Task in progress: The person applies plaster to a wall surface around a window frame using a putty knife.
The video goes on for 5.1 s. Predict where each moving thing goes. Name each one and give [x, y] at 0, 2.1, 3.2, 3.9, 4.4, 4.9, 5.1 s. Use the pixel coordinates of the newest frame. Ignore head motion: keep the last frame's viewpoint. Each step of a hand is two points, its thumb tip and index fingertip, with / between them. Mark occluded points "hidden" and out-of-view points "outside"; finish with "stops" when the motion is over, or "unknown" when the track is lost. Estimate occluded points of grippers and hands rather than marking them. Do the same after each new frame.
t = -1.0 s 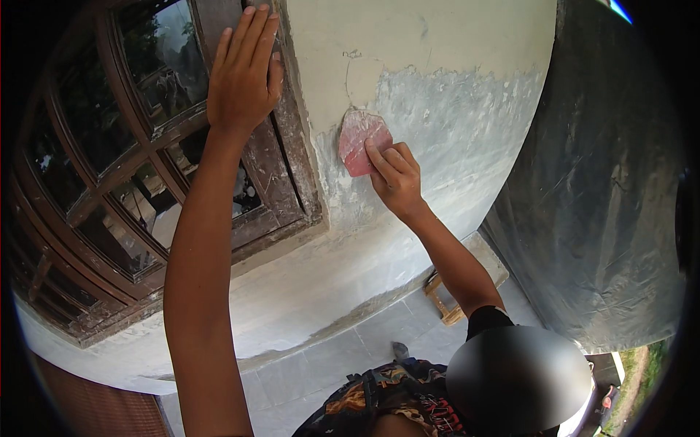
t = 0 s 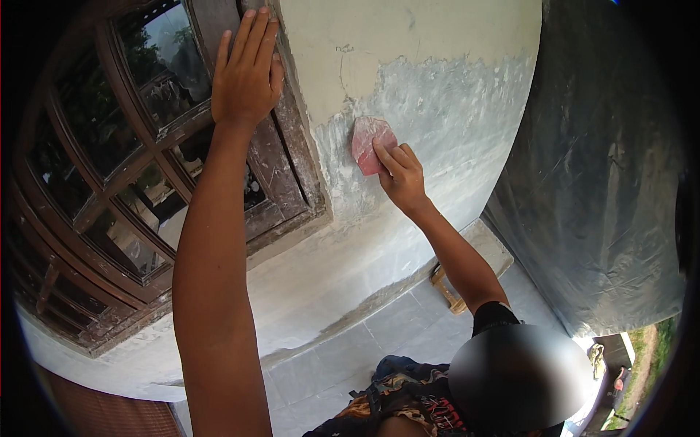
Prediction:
pink plastic putty scraper: [372, 143] [366, 111] [358, 67] [340, 162] [326, 162] [316, 170] [368, 90]
left hand: [270, 54]/[278, 17] [278, 65]/[283, 29] stops
right hand: [385, 161]/[374, 134] [379, 137]/[365, 107] [371, 102]/[360, 69] [353, 179]/[346, 147] [341, 180]/[335, 145] [333, 186]/[325, 154] [370, 125]/[372, 90]

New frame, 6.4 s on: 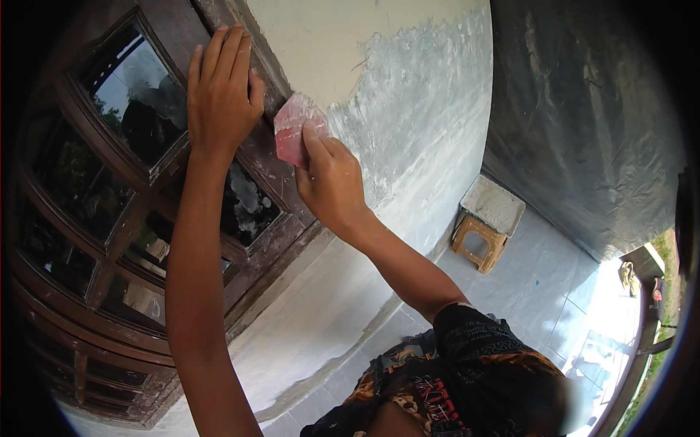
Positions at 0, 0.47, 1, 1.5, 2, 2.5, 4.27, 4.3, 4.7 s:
pink plastic putty scraper: [297, 128] [296, 123] [345, 114] [340, 134] [328, 136] [350, 114] [374, 65] [368, 61] [364, 99]
right hand: [311, 150]/[313, 114] [309, 149]/[304, 123] [350, 141]/[348, 112] [347, 161]/[343, 129] [342, 156]/[336, 124] [361, 139]/[355, 113] [381, 113]/[375, 80] [379, 101]/[374, 70] [375, 128]/[370, 95]

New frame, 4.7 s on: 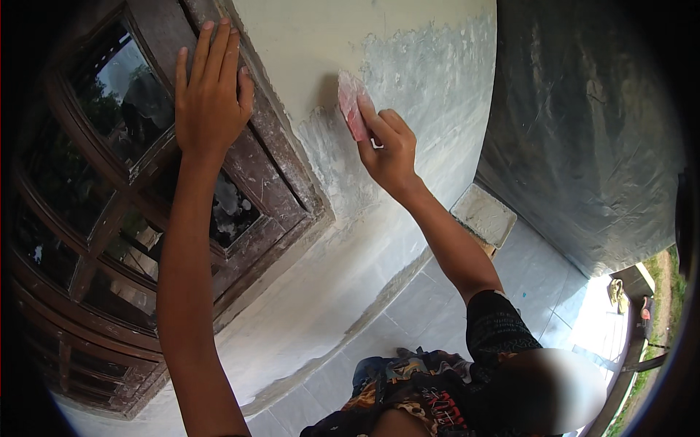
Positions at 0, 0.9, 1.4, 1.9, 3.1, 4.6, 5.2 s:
pink plastic putty scraper: [351, 104] [336, 159] [328, 163] [332, 165] [358, 68] [314, 174] [335, 143]
right hand: [361, 134]/[356, 100] [350, 173]/[343, 141] [347, 173]/[340, 143] [348, 178]/[340, 148] [369, 98]/[360, 67] [330, 189]/[323, 154] [341, 173]/[342, 136]

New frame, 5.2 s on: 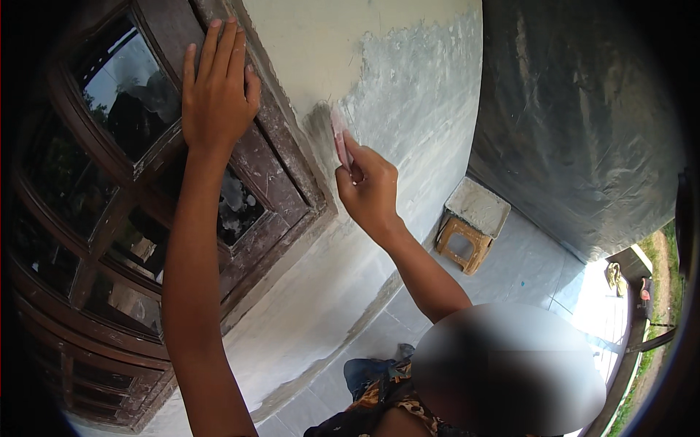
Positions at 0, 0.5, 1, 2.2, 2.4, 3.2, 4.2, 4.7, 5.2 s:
pink plastic putty scraper: [340, 135] [313, 177] [305, 183] [375, 72] [335, 103] [368, 64] [359, 72] [366, 63] [371, 59]
right hand: [346, 164]/[347, 128] [319, 188]/[320, 152] [307, 191]/[308, 158] [373, 101]/[373, 71] [338, 135]/[334, 106] [364, 99]/[366, 65] [360, 110]/[361, 76] [361, 104]/[367, 71] [367, 93]/[370, 60]

